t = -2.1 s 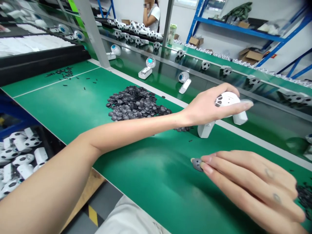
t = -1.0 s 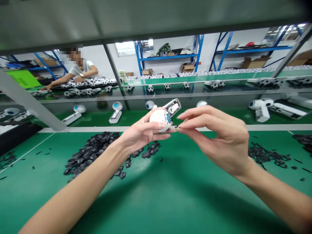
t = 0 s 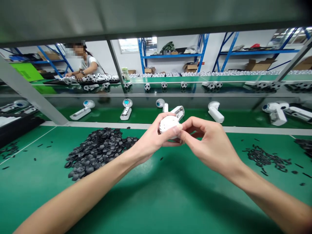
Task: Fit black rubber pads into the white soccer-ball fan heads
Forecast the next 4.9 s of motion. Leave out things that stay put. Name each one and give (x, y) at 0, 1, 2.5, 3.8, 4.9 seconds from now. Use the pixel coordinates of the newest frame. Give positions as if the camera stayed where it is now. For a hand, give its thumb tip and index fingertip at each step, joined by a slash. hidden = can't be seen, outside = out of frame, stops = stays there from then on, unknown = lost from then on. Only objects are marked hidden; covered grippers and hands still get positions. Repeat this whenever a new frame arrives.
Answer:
white soccer-ball handheld fan: (172, 122) (169, 120) (141, 101) (146, 106) (158, 107)
black pentagon rubber pad: (172, 130) (171, 131) (140, 99) (154, 111) hidden
black pentagon rubber pad: hidden hidden hidden (150, 164) (161, 123)
left hand: (182, 124)/(176, 118) (190, 134)/(172, 116) (149, 97)/(144, 96) (146, 101)/(149, 101) (159, 114)/(162, 118)
right hand: (176, 131)/(176, 137) (175, 135)/(175, 141) (169, 149)/(166, 152) (155, 163)/(154, 172) (155, 125)/(170, 122)

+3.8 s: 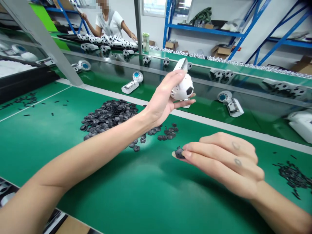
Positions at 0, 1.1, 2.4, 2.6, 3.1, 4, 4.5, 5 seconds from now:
white soccer-ball handheld fan: (182, 81) (205, 85) (202, 87) (201, 89) (195, 88) (225, 93) (226, 89) (231, 84)
black pentagon rubber pad: (179, 153) (206, 108) (200, 109) hidden hidden hidden hidden hidden
left hand: (187, 74)/(187, 75) (205, 96)/(203, 102) (222, 113)/(200, 103) (219, 112)/(200, 105) (210, 103)/(195, 100) (220, 97)/(214, 113) (243, 148)/(215, 117) (240, 142)/(220, 115)
right hand: (187, 154)/(183, 164) (202, 109)/(214, 110) (204, 113)/(217, 112) (205, 115)/(214, 108) (210, 100)/(203, 103) (197, 125)/(192, 105) (197, 129)/(193, 100) (204, 121)/(195, 94)

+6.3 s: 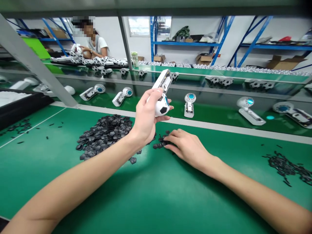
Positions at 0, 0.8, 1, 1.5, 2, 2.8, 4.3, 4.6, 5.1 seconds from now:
white soccer-ball handheld fan: (162, 94) (166, 100) (167, 101) (168, 104) (175, 105) (178, 96) (193, 99) (195, 101) (195, 102)
black pentagon rubber pad: (164, 110) (169, 115) (169, 116) (170, 118) (175, 121) (175, 120) hidden hidden hidden
black pentagon rubber pad: (165, 142) (162, 150) (161, 155) (165, 159) (171, 158) (182, 151) hidden hidden hidden
left hand: (165, 88)/(163, 92) (169, 96)/(170, 98) (170, 96)/(170, 99) (171, 100)/(172, 102) (177, 102)/(177, 104) (180, 98)/(175, 91) (186, 110)/(182, 109) (189, 114)/(177, 116) (190, 112)/(178, 115)
right hand: (166, 145)/(164, 143) (163, 152)/(158, 150) (164, 155)/(160, 159) (169, 158)/(167, 165) (183, 159)/(173, 171) (195, 152)/(181, 160) (180, 122)/(193, 129) (178, 125)/(189, 130) (179, 126)/(191, 129)

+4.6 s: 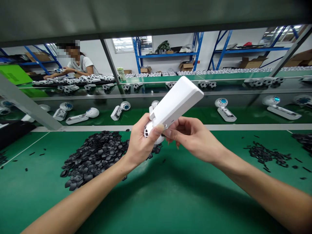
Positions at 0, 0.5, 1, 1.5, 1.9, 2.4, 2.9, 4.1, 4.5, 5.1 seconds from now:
white soccer-ball handheld fan: (170, 112) (170, 112) (170, 113) (171, 115) (180, 113) (191, 120) (182, 117) hidden (162, 107) (162, 107)
white soccer-ball handheld fan: (120, 110) (120, 110) (120, 110) (120, 110) (120, 110) (120, 110) (120, 110) (120, 110) (178, 109) (133, 105)
left hand: (163, 125)/(159, 126) (163, 123)/(160, 125) (164, 123)/(161, 126) (166, 123)/(161, 127) (172, 132)/(161, 131) (184, 139)/(164, 138) (180, 130)/(164, 135) unknown
right hand: (155, 136)/(169, 138) (155, 137)/(170, 137) (156, 138)/(170, 139) (156, 138)/(169, 140) (153, 145)/(166, 140) (155, 152)/(158, 140) (152, 145)/(163, 139) unknown

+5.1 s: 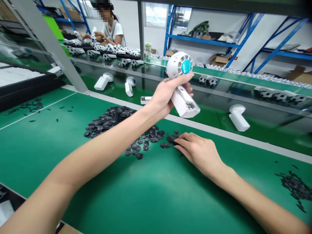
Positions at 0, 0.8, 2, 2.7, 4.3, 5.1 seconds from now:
white soccer-ball handheld fan: (182, 84) (175, 110) (168, 130) (166, 127) (159, 104) (172, 143)
black pentagon rubber pad: (175, 143) hidden (204, 124) hidden hidden (192, 115)
black pentagon rubber pad: hidden hidden hidden hidden (179, 151) (191, 128)
left hand: (194, 71)/(187, 79) (214, 95)/(192, 95) (200, 112)/(195, 111) (203, 120)/(190, 111) (193, 78)/(174, 79) (206, 108)/(190, 119)
right hand: (178, 144)/(176, 143) (197, 149)/(195, 155) (205, 124)/(206, 130) (215, 125)/(206, 125) (185, 150)/(180, 158) (193, 129)/(194, 130)

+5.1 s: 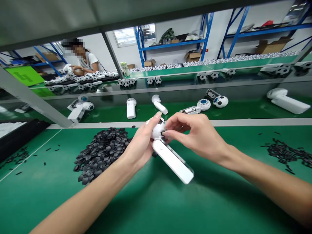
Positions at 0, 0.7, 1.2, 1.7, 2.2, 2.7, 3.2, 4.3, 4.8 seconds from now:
white soccer-ball handheld fan: (168, 148) (165, 145) (165, 147) (166, 149) (174, 160) (178, 167) (119, 117) (145, 132) (150, 137)
black pentagon rubber pad: (160, 122) (164, 123) (167, 126) (164, 121) (164, 123) (145, 112) (120, 98) (153, 123) (155, 140)
black pentagon rubber pad: (163, 133) hidden hidden (164, 136) (151, 129) (138, 122) (123, 114) hidden hidden
black pentagon rubber pad: hidden hidden hidden hidden hidden hidden (158, 148) (166, 128) (164, 126)
left hand: (167, 113)/(163, 125) (167, 115)/(161, 122) (167, 116)/(162, 123) (163, 112)/(161, 121) (161, 111)/(164, 124) (165, 111)/(170, 127) (122, 83)/(119, 91) (157, 112)/(152, 115) (154, 114)/(157, 127)
right hand: (166, 134)/(166, 134) (162, 136)/(169, 135) (163, 138)/(172, 132) (159, 137)/(162, 121) (155, 140)/(150, 115) (156, 145)/(149, 113) (162, 147)/(160, 149) (167, 129)/(164, 131) (158, 126)/(169, 127)

